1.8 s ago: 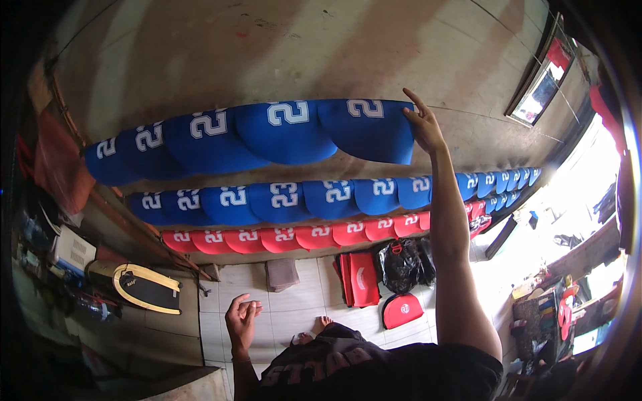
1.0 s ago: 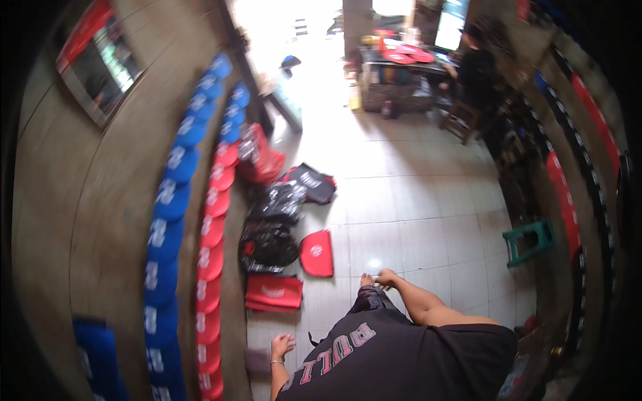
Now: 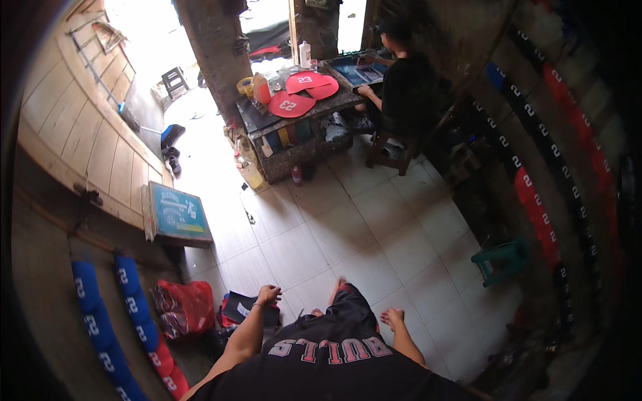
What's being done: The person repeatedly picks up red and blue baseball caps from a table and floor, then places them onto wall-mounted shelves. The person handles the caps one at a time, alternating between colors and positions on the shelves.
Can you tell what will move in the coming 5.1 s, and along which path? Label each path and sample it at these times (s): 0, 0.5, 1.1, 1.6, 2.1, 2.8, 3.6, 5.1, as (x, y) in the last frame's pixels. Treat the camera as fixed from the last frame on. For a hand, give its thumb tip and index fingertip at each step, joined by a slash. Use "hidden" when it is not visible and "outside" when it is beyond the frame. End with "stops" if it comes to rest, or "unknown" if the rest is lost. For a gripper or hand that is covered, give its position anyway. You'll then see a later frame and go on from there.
red cap panel printed 23: (291, 105) (291, 105) (291, 99) (279, 86) (269, 117) (299, 239) (314, 335) outside
red cap panel printed 23: (305, 82) (305, 82) (305, 82) (307, 81) (306, 65) (256, 176) (223, 300) outside
left hand: (279, 287)/(280, 290) (276, 200)/(278, 203) (292, 129)/(292, 131) (266, 116)/(264, 117) (256, 150)/(244, 151) (321, 265)/(315, 273) (342, 339)/(340, 342) outside
right hand: (385, 309)/(383, 309) (373, 213)/(372, 215) (362, 158)/(361, 162) (314, 95)/(313, 99) (313, 71)/(313, 70) (242, 180)/(237, 183) (215, 300)/(214, 305) outside

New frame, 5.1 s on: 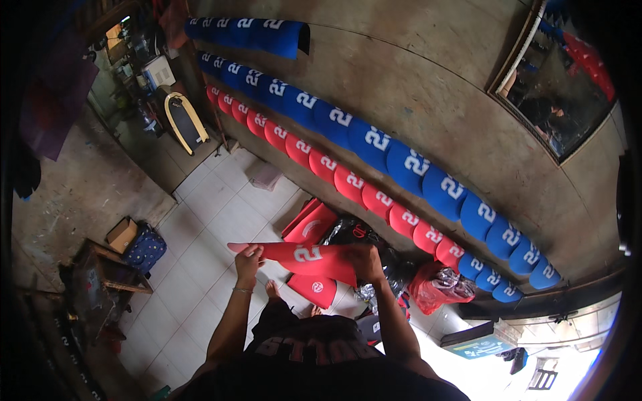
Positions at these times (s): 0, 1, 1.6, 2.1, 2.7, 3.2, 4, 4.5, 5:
red cap panel printed 23: (241, 248) (220, 197) (234, 151) (238, 148) (294, 143) (377, 65) (382, 71) stops
red cap panel printed 23: (313, 260) (319, 45) stops
left hand: (262, 250)/(258, 245) (203, 181)/(204, 180) (194, 123)/(195, 114) (201, 140)/(195, 133) (241, 130)/(241, 122) (237, 131)/(241, 132) (296, 173)/(302, 172) (359, 334)/(368, 332) outside
right hand: (345, 255)/(344, 252) (352, 42)/(364, 32) (270, 134)/(264, 142) (261, 141)/(265, 119) (320, 132)/(321, 128) (400, 60)/(414, 54) (328, 287)/(336, 284) (334, 379)/(332, 387) outside

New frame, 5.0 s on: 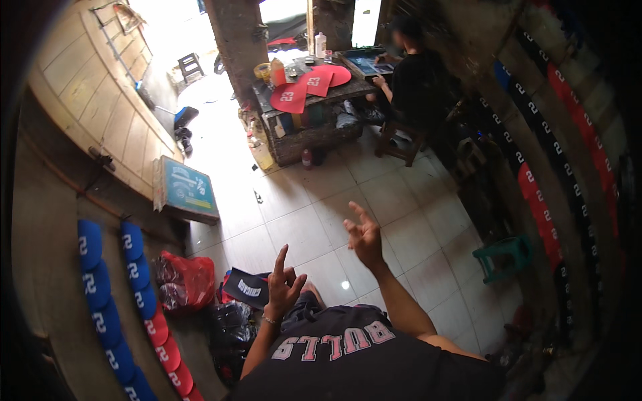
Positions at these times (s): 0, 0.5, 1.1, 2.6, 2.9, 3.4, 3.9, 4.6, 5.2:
red cap panel printed 23: (288, 97) (288, 97) (288, 91) (288, 243) (336, 303) (363, 388) outside outside outside
red cap panel printed 23: (317, 82) (317, 82) (317, 82) (236, 183) (246, 237) (226, 325) outside hidden hidden
left hand: (305, 274)/(286, 247) (292, 153)/(279, 132) (273, 104)/(271, 104) (299, 263)/(290, 273) (343, 312)/(342, 323) (386, 369)/(389, 378) outside outside outside
right hand: (347, 224)/(350, 206) (307, 134)/(316, 124) (332, 96)/(332, 98) (221, 171)/(219, 174) (230, 233)/(227, 230) (211, 330)/(210, 326) outside unknown

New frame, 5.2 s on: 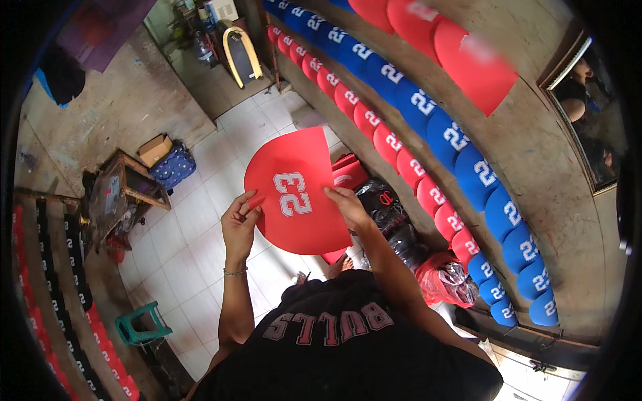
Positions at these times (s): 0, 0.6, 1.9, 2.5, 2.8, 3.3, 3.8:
red cap panel printed 23: (295, 192) (278, 231) (525, 122) (525, 122) (525, 122) hidden hidden
left hand: (260, 208)/(256, 191) (242, 235)/(240, 225) (324, 229)/(326, 222) (250, 204)/(249, 198) (211, 167)/(210, 166) (209, 171)/(210, 173) (226, 171)/(230, 173)
right hand: (328, 189)/(318, 188) (323, 228)/(323, 212) (545, 185)/(563, 184) (353, 132)/(350, 129) outside unknown

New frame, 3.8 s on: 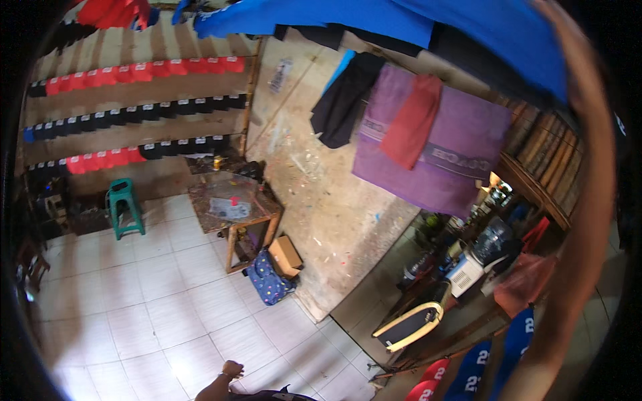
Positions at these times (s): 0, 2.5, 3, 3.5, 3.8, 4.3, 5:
stack of blue and black cap panels: hidden hidden hidden (200, 41) (201, 38) (204, 33) (206, 29)
stack of black and red cap panels: hidden hidden (266, 31) (248, 31) (239, 29) stops
left hand: (244, 365)/(243, 368) (238, 27)/(234, 23) (221, 34)/(219, 27) (210, 31)/(207, 26) (207, 28)/(205, 23) (214, 27)/(212, 20) (204, 25)/(205, 22)

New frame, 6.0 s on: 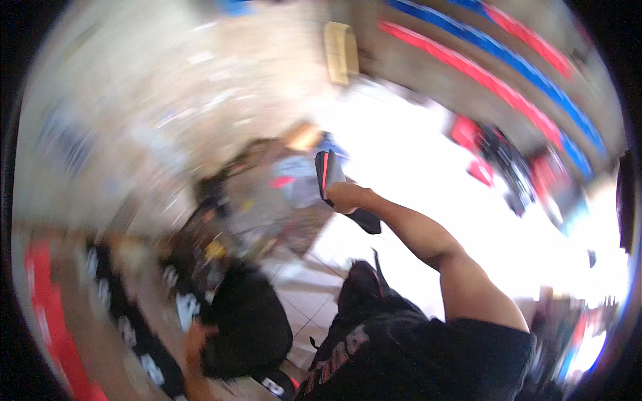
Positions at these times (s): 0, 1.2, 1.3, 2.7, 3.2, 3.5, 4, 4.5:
stack of blue and black cap panels: (246, 326) (492, 221) (490, 227) (490, 111) (510, 109) (485, 113) (493, 120) (510, 146)
stack of black and red cap panels: (341, 192) (511, 234) (503, 238) hidden hidden hidden hidden hidden
left hand: (215, 330)/(206, 315) (494, 203)/(492, 204) (490, 202)/(487, 204) (490, 100)/(489, 107) (514, 84)/(515, 91) (495, 102)/(495, 107) (506, 110)/(508, 117) (500, 121)/(501, 120)
right hand: (338, 207)/(336, 203) (510, 197)/(488, 195) (502, 196)/(485, 190) (510, 96)/(507, 99) (516, 106)/(515, 111) (490, 115)/(488, 119) (495, 122)/(496, 131) (495, 134)/(493, 140)

